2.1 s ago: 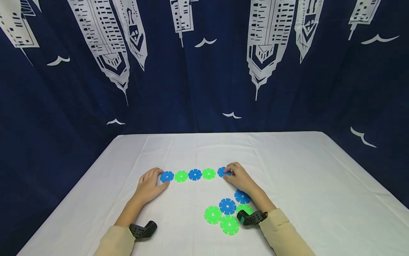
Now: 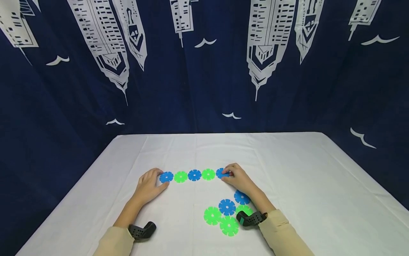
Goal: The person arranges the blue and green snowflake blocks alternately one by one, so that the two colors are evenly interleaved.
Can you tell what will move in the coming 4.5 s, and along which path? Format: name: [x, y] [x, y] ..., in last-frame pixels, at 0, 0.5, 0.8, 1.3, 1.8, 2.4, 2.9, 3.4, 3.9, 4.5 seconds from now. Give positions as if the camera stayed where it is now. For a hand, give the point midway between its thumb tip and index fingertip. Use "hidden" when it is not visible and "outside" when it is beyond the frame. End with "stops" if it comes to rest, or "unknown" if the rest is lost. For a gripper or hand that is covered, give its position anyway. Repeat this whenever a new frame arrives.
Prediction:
right hand: [227, 176] [226, 176] [226, 176] [226, 176] [226, 175] [216, 189] [213, 220] [215, 217] [214, 216] [211, 212]

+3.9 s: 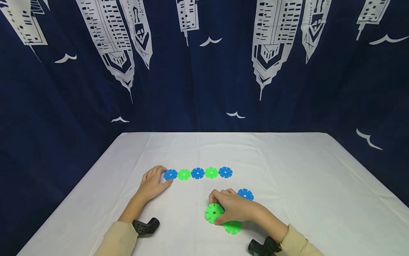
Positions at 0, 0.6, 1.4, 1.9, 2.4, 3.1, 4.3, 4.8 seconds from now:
green snowflake block: [215, 213] [214, 212] [233, 176] [245, 169] [246, 171] [242, 171] stops
right hand: [218, 214] [215, 210] [233, 173] [248, 164] [251, 171] [249, 173] [245, 174] [249, 184]

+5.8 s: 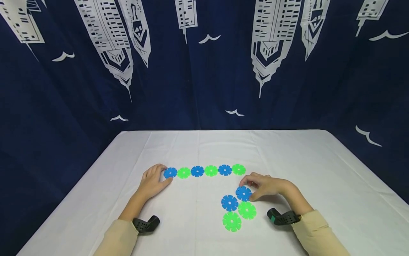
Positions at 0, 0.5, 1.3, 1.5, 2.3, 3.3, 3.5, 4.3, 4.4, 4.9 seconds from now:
blue snowflake block: [243, 193] [244, 193] [251, 169] [255, 166] [257, 167] [254, 169] stops
right hand: [249, 195] [248, 192] [255, 165] [260, 161] [262, 169] [259, 170] [258, 171] [258, 166] [258, 165] [250, 173]

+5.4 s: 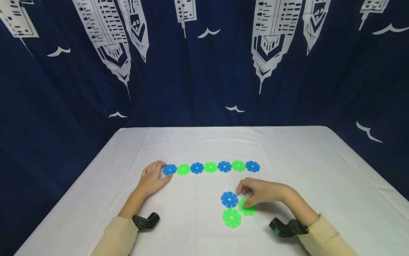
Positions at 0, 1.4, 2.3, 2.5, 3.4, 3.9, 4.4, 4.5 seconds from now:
green snowflake block: [247, 207] [247, 195] [262, 169] [266, 166] [273, 164] [272, 165] [268, 165] [268, 165]
right hand: [247, 200] [246, 196] [262, 165] [268, 160] [275, 163] [275, 166] [271, 168] [271, 168]

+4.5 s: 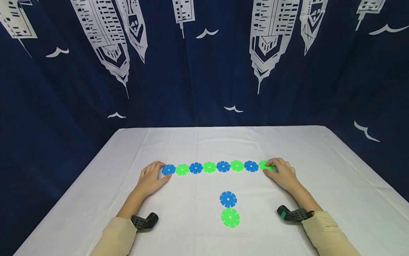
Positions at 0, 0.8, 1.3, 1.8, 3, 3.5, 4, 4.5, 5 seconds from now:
blue snowflake block: [228, 199] [228, 199] [228, 199] [228, 199] [228, 199] [229, 192] [236, 187] [257, 168] [279, 159]
right hand: [270, 168] [269, 167] [264, 162] [241, 177] [230, 199] [230, 192] [237, 184] [260, 163] [284, 154]

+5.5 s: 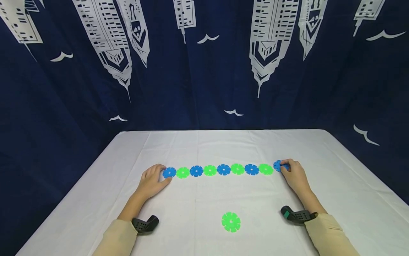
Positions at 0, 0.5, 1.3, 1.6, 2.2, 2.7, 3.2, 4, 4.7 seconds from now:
green snowflake block: [231, 222] [231, 222] [231, 222] [231, 222] [231, 222] [231, 222] [229, 219] [223, 218] [222, 205]
right hand: [287, 165] [286, 168] [284, 168] [284, 164] [253, 168] [239, 208] [234, 221] [229, 219] [225, 202]

